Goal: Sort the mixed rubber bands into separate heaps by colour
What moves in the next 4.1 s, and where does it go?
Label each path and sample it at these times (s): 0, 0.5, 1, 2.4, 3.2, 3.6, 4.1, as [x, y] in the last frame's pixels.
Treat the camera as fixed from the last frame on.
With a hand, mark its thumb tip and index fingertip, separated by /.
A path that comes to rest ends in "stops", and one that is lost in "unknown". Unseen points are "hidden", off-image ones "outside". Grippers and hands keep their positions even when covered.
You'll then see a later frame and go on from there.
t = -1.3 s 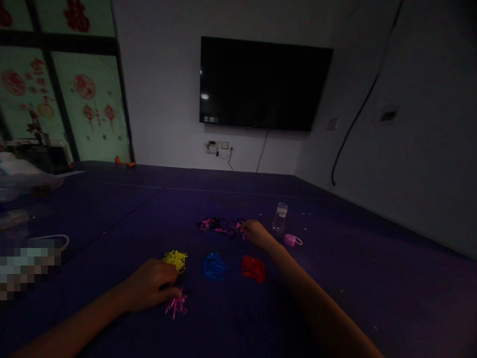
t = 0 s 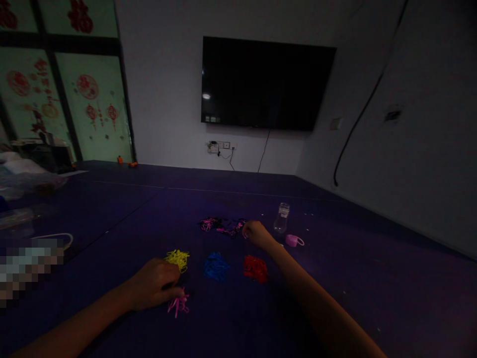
pink rubber band: [244, 234] [183, 291] [182, 288] hidden hidden hidden hidden
left hand: [185, 293]/[169, 293] [175, 280]/[170, 286] [174, 284]/[173, 287] [178, 285]/[169, 290] [172, 339]/[165, 296] [173, 335]/[164, 295] [173, 319]/[163, 295]
right hand: [250, 234]/[243, 236] [193, 280]/[183, 290] [188, 273]/[174, 276] unknown

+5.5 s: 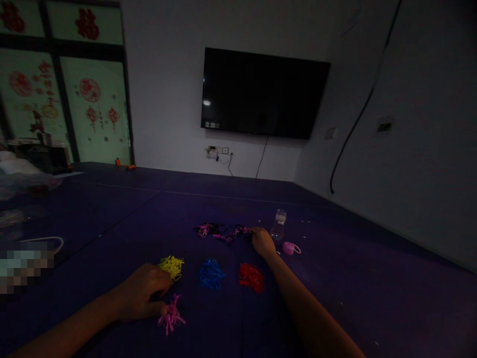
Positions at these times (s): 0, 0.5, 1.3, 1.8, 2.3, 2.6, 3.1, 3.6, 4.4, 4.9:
pink rubber band: [247, 231] [244, 231] [241, 229] [241, 229] [242, 229] [235, 229] [170, 307] hidden hidden hidden
left hand: [168, 316]/[157, 304] [168, 316]/[157, 304] [169, 317]/[158, 304] [168, 315]/[157, 303] [169, 314]/[158, 304] [168, 310]/[156, 303] [164, 297]/[161, 301] [170, 297]/[174, 296] [173, 313]/[192, 294] [175, 313]/[188, 301]
right hand: [255, 236]/[246, 231] [252, 238]/[244, 233] [251, 235]/[240, 232] [249, 236]/[240, 234] [252, 233]/[243, 230] [244, 231]/[234, 232] [185, 291]/[177, 307] [219, 235]/[208, 241] [247, 238]/[238, 235] [248, 237]/[239, 233]

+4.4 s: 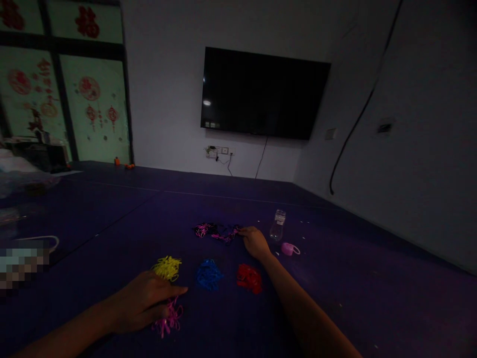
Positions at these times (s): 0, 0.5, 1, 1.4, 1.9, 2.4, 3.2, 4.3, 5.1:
pink rubber band: hidden hidden hidden [241, 232] [239, 231] [235, 230] [176, 281] [169, 298] hidden
left hand: [169, 315]/[189, 296] [171, 315]/[185, 302] [169, 310]/[184, 298] [169, 310]/[184, 297] [168, 308]/[182, 297] [167, 309]/[181, 296] [160, 292]/[164, 297] [166, 309]/[157, 312] unknown
right hand: [246, 238]/[237, 235] [247, 237]/[237, 233] [247, 238]/[238, 236] [247, 237]/[241, 237] [245, 239]/[237, 236] [241, 230]/[230, 230] [196, 265]/[184, 278] [189, 280]/[176, 281] [249, 231]/[240, 228]

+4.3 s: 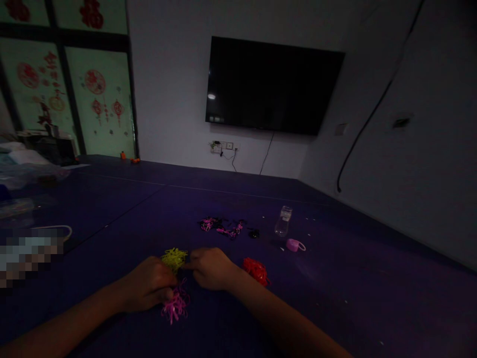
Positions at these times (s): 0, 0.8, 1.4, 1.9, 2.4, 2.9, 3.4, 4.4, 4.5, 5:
pink rubber band: hidden hidden hidden hidden hidden hidden [240, 226] [240, 218] [237, 217] [175, 299]
right hand: [195, 271]/[183, 271] [253, 226]/[244, 223] [245, 234]/[235, 230] [248, 230]/[239, 227] [247, 232]/[238, 235] [246, 234]/[238, 236] [246, 234]/[238, 231] [244, 221]/[239, 222] [242, 222]/[236, 220] [183, 300]/[177, 309]

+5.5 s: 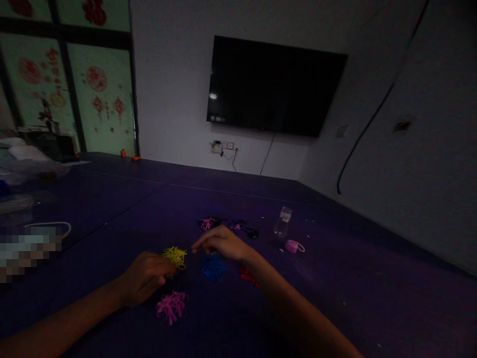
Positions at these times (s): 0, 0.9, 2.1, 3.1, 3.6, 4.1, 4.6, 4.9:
left hand: [164, 281]/[176, 281] [166, 281]/[179, 280] [165, 281]/[179, 279] [171, 295]/[171, 301] [169, 292]/[184, 286] [169, 299]/[175, 299] [168, 297]/[180, 291] [168, 295]/[181, 290]
right hand: [204, 244]/[191, 251] [243, 233]/[234, 230] [244, 227]/[235, 224] [203, 255]/[190, 270] [252, 228]/[243, 222] [244, 231]/[239, 228] [245, 229]/[241, 225] [245, 230]/[242, 229]

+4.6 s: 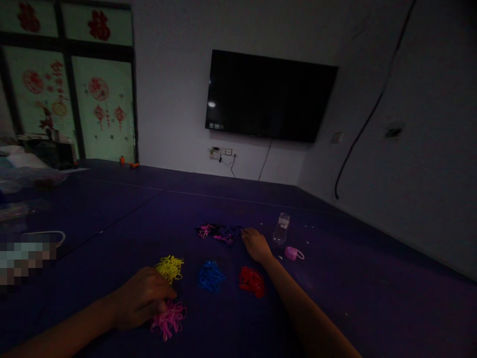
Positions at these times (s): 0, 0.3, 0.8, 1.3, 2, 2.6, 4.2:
right hand: [243, 237]/[240, 232] [243, 237]/[240, 236] [245, 236]/[241, 237] [245, 234]/[241, 237] [244, 235]/[239, 239] [245, 235]/[240, 237] [226, 238]/[219, 240]

